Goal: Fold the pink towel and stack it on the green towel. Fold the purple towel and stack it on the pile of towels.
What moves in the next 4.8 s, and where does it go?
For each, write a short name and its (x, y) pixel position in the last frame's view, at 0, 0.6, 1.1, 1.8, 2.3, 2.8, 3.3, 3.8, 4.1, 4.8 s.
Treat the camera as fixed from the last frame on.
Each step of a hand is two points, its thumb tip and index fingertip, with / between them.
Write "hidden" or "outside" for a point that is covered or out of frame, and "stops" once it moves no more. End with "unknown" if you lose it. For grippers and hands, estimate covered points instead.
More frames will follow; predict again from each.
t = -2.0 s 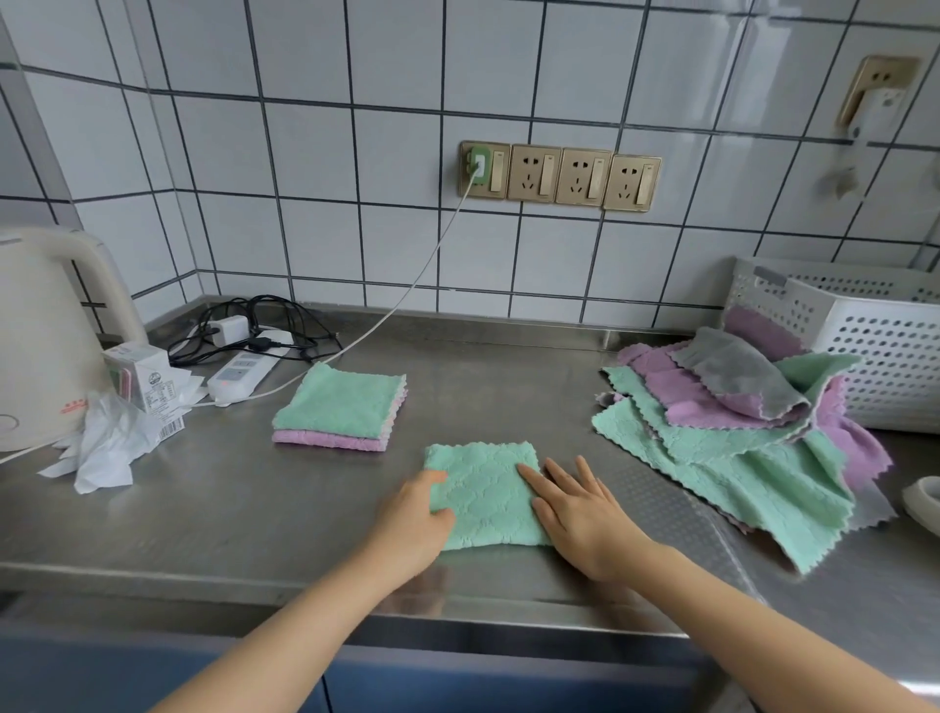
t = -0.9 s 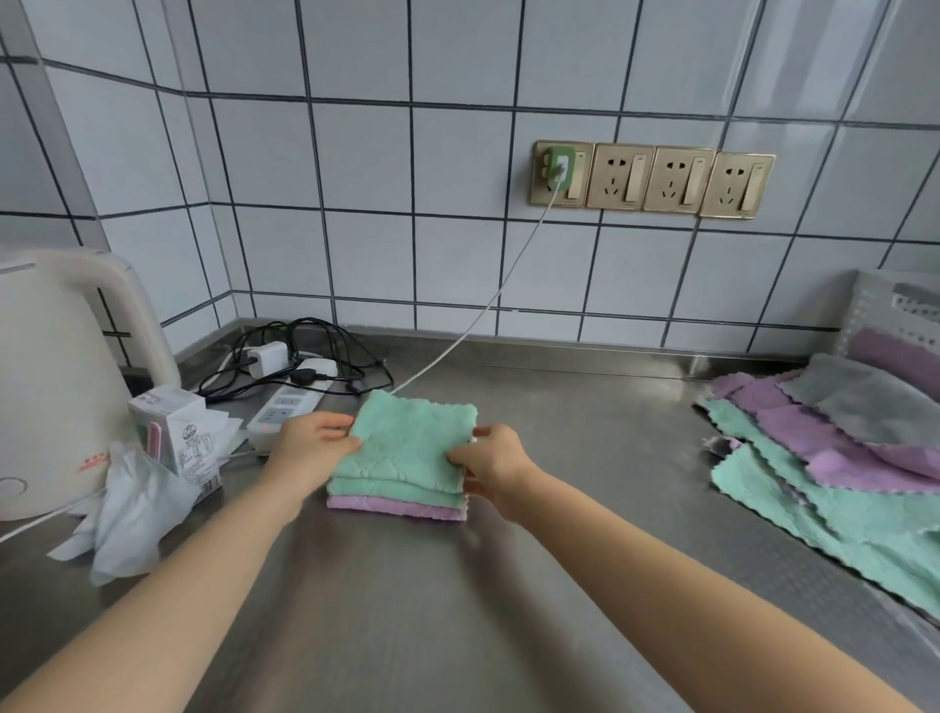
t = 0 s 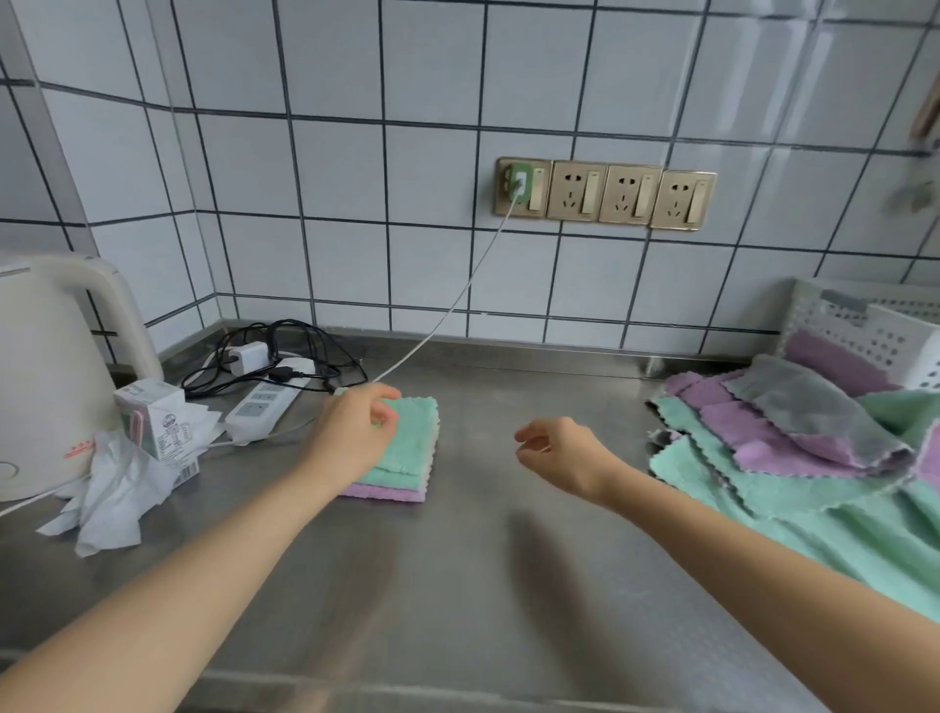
purple and gray towel: (801, 419) (791, 414) (769, 409) (790, 488) (699, 470) (604, 518) (573, 481) (578, 549) (626, 629) (580, 562)
left hand: (385, 419)/(398, 397) (717, 501)/(718, 486) (783, 462)/(773, 406) (796, 432)/(784, 412) (593, 439)/(558, 455) (483, 434)/(458, 434) (429, 525)/(473, 502) (423, 607)/(467, 589) (428, 614)/(421, 619) (441, 497)/(423, 515)
right hand: (526, 450)/(515, 437) (865, 462)/(836, 455) (816, 434)/(818, 438) (858, 346)/(848, 347) (857, 310)/(846, 320) (779, 415)/(801, 416) (753, 552)/(749, 552) (750, 636)/(725, 629) (840, 656)/(852, 690) (693, 521)/(700, 542)

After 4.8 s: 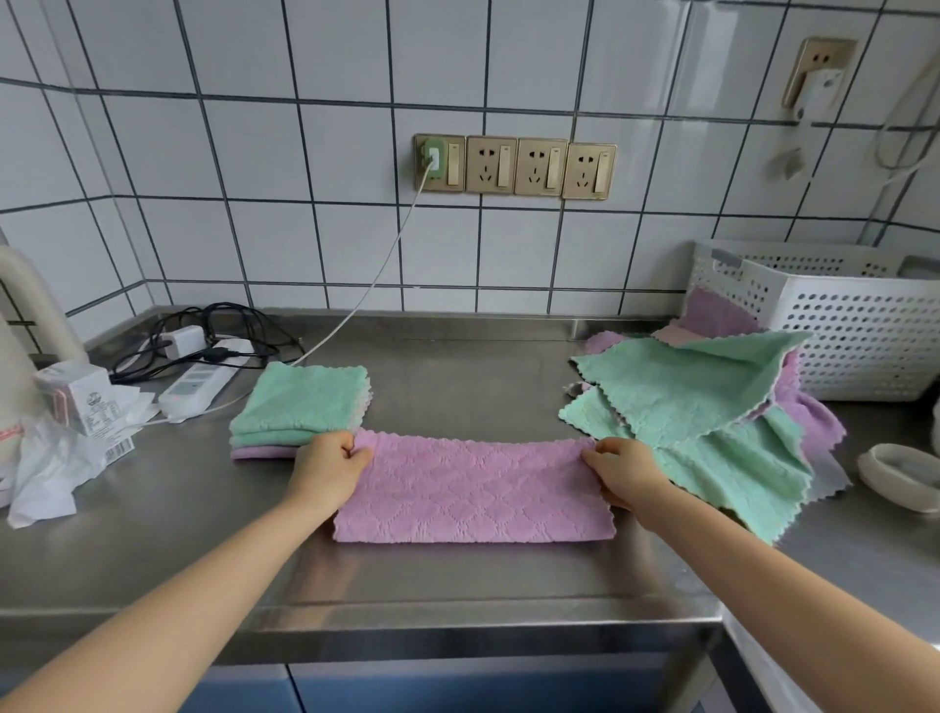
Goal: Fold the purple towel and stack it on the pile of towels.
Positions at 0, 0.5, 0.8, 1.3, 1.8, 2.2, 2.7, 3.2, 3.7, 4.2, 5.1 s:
purple and gray towel: (473, 488) (480, 491) (480, 491) (475, 497) (444, 502) (467, 530) (443, 509) (439, 487) (443, 493) (431, 497) (332, 353)
left hand: (363, 451)/(342, 465) (393, 464)/(388, 433) (476, 571)/(487, 508) (398, 548)/(413, 498) (501, 608)/(529, 550) (429, 550)/(462, 559) (404, 514)/(406, 542) (392, 479)/(380, 492) (401, 479)/(400, 429) (404, 497)/(383, 452) (294, 342)/(277, 310)
right hand: (586, 454)/(588, 469) (620, 436)/(611, 452) (522, 549)/(493, 520) (596, 548)/(561, 529) (520, 560)/(487, 546) (571, 535)/(532, 499) (492, 517)/(498, 527) (475, 441)/(486, 461) (477, 440)/(492, 467) (475, 478)/(475, 445) (386, 391)/(385, 383)

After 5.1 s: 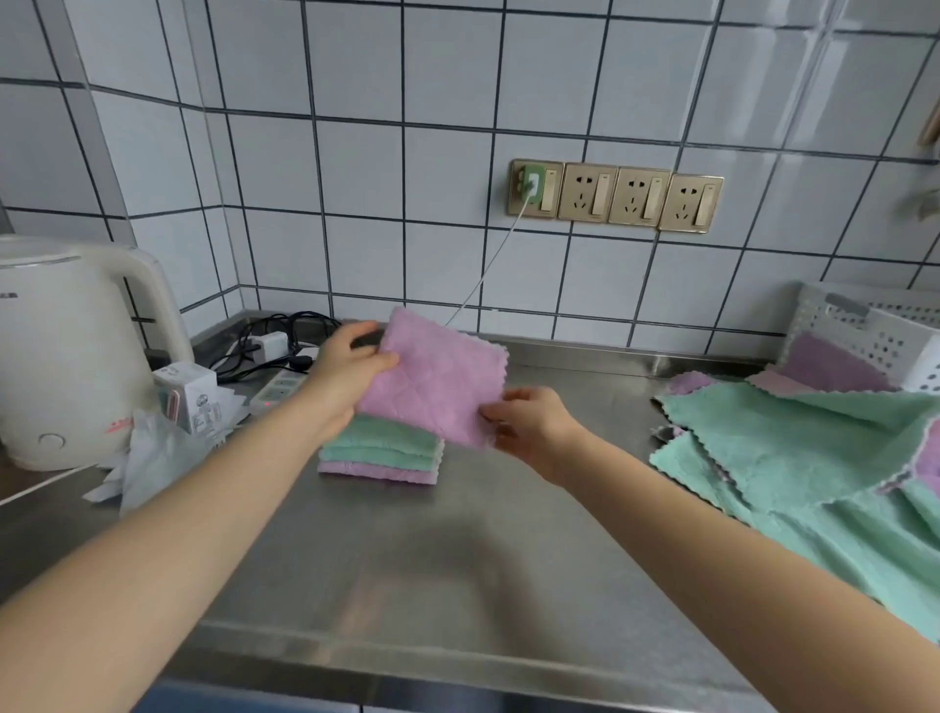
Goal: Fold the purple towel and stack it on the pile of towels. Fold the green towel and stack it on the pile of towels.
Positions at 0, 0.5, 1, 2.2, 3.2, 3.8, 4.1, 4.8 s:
purple and gray towel: (433, 376) (384, 401) (386, 404) (402, 411) stops
green and pink towel: (801, 438) (801, 438) (801, 438) (801, 438) (750, 403) (700, 423) (693, 447) (573, 518)
left hand: (396, 361)/(379, 327) (351, 394)/(346, 385) (346, 394)/(354, 377) (761, 502)/(758, 483) (702, 398)/(728, 379) (605, 407)/(588, 389) (540, 367)/(531, 359) (487, 407)/(477, 382)
right hand: (484, 420)/(483, 411) (435, 424)/(443, 391) (431, 422)/(434, 391) (864, 519)/(838, 493) (875, 374)/(849, 353) (881, 287)/(858, 301) outside (686, 449)/(687, 420)

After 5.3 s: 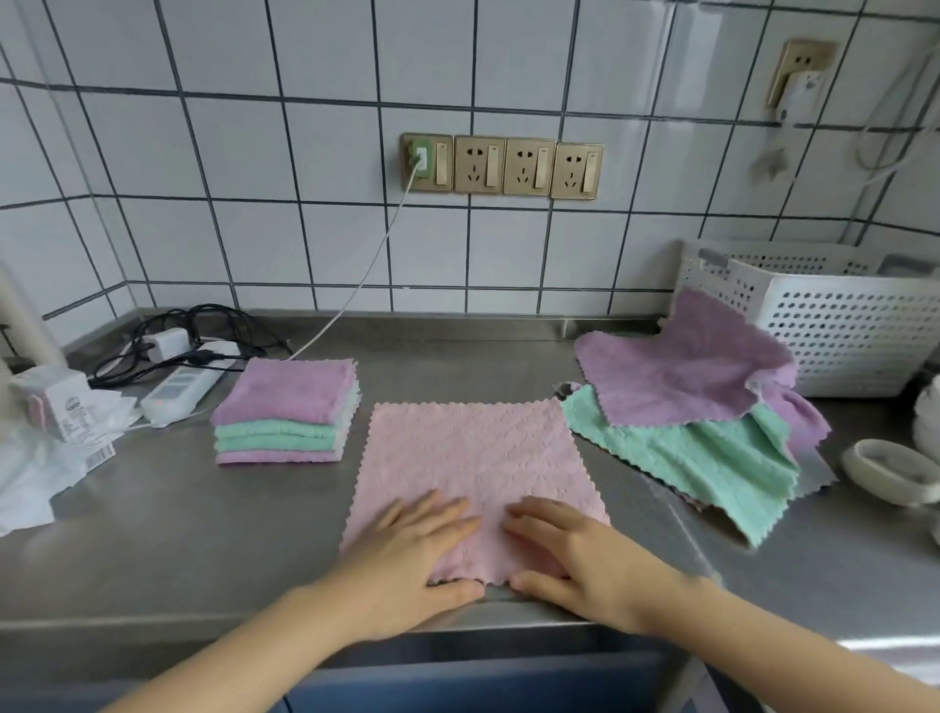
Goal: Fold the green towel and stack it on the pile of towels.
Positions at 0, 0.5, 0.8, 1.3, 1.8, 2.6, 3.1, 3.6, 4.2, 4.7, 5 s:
green and pink towel: (473, 482) (474, 492) (473, 515) (477, 505) (476, 501) (476, 507) (471, 508) (473, 511) (450, 535) (442, 550) (426, 504)
left hand: (483, 590)/(485, 508) (345, 555)/(390, 525) (340, 592)/(341, 592) (364, 474)/(348, 489) (361, 463)/(351, 480) (440, 600)/(450, 532) (517, 614)/(510, 531) (488, 602)/(492, 520) (441, 597)/(474, 566) (365, 591)/(410, 560) (383, 504)/(365, 524)
right hand: (511, 577)/(500, 510) (628, 549)/(582, 524) (649, 567)/(626, 563) (589, 466)/(591, 487) (589, 468)/(591, 480) (581, 579)/(535, 553) (575, 569)/(532, 548) (589, 557)/(589, 564) (573, 562)/(525, 522) (496, 570)/(495, 579) (467, 473)/(484, 487)

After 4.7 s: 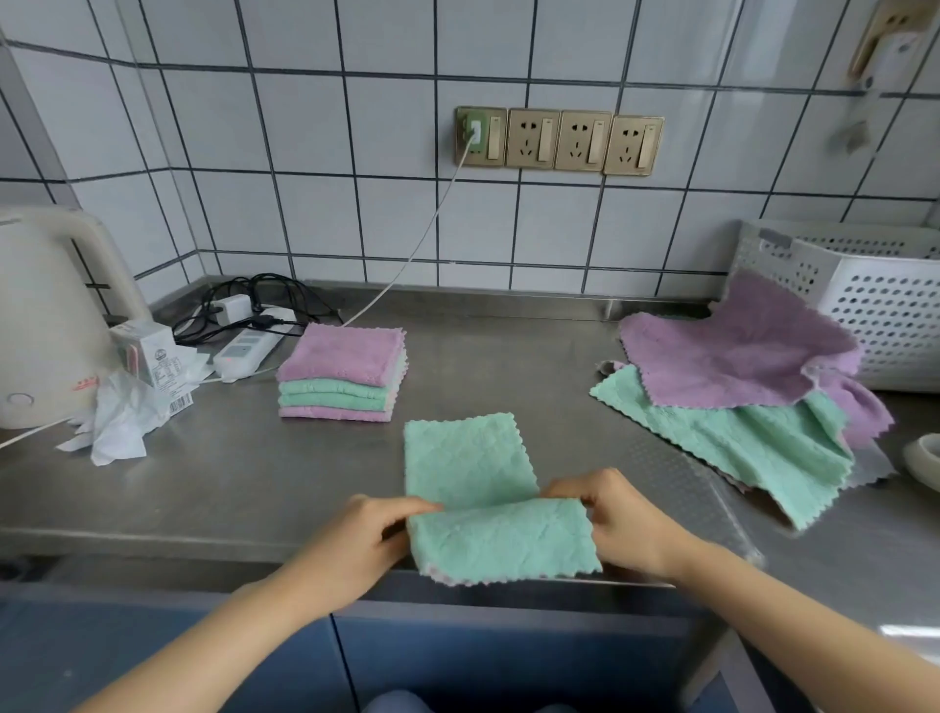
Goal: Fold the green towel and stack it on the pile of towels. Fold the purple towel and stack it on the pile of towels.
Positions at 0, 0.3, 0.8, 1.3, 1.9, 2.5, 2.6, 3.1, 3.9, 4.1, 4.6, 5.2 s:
green and pink towel: (488, 503) (471, 463) (469, 461) (460, 464) (461, 442) (344, 342) (346, 345) (346, 349) (338, 344) stops
purple and gray towel: (739, 350) (739, 350) (739, 350) (739, 350) (739, 350) (739, 350) (739, 350) (739, 350) (739, 350) (739, 350) (709, 357) (622, 332)
left hand: (415, 535)/(458, 509) (431, 460)/(415, 477) (426, 454)/(409, 449) (436, 468)/(424, 428) (428, 436)/(397, 386) (308, 335)/(301, 305) (307, 345)/(305, 315) (299, 346)/(317, 332) (527, 375)/(540, 358) (616, 387)/(627, 379) (694, 426)/(694, 381) (640, 324)/(629, 279)
right hand: (539, 524)/(537, 533) (510, 438)/(526, 452) (519, 428)/(527, 444) (495, 463)/(500, 423) (500, 447)/(509, 407) (390, 346)/(379, 322) (388, 350)/(379, 331) (386, 352)/(382, 333) (649, 384)/(634, 373) (786, 400)/(744, 374) (835, 347)/(820, 346) (747, 259)/(745, 261)

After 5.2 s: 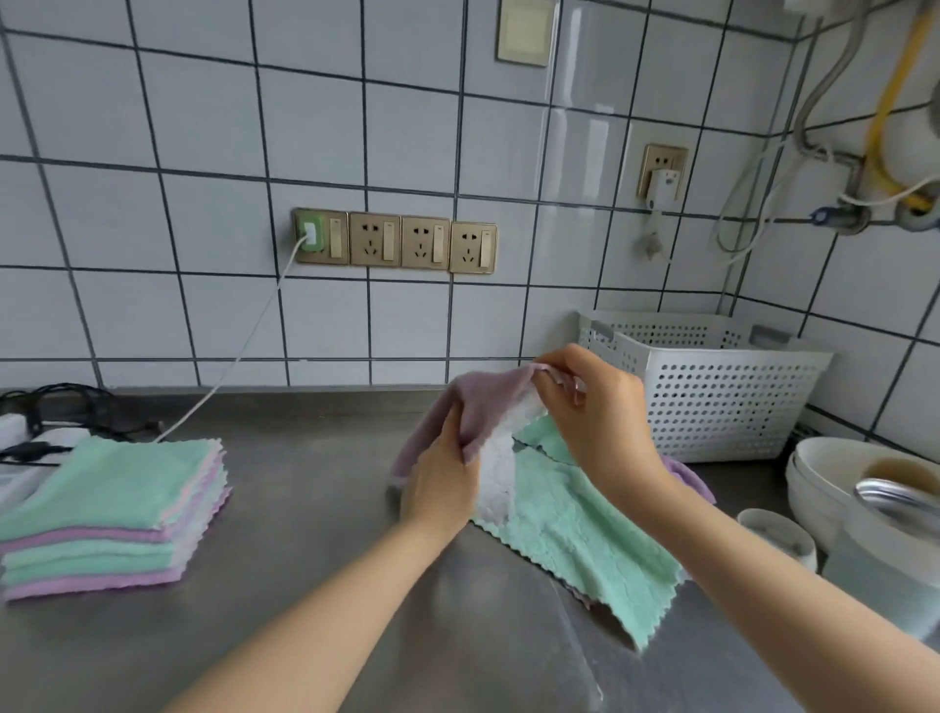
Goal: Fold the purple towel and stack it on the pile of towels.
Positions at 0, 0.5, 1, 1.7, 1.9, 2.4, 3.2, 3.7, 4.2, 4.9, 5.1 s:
purple and gray towel: (477, 426) (407, 466) (343, 650) (326, 635) (318, 636) (314, 638) (336, 607) (336, 604) (327, 611) (317, 617) (324, 612)
left hand: (468, 432)/(454, 384) (234, 452)/(250, 430) (211, 552)/(197, 569) outside/(328, 641) outside/(300, 695) outside (195, 579)/(170, 594) (199, 561)/(175, 587) (166, 584)/(172, 577) outside/(241, 646) (235, 704)/(247, 629)
right hand: (540, 372)/(537, 375) (523, 329)/(540, 374) (469, 525)/(466, 533) (368, 686)/(359, 672) outside/(344, 699) outside (441, 558)/(458, 575) (446, 547)/(462, 571) (473, 544)/(477, 546) (445, 660)/(426, 635) (448, 651)/(445, 652)

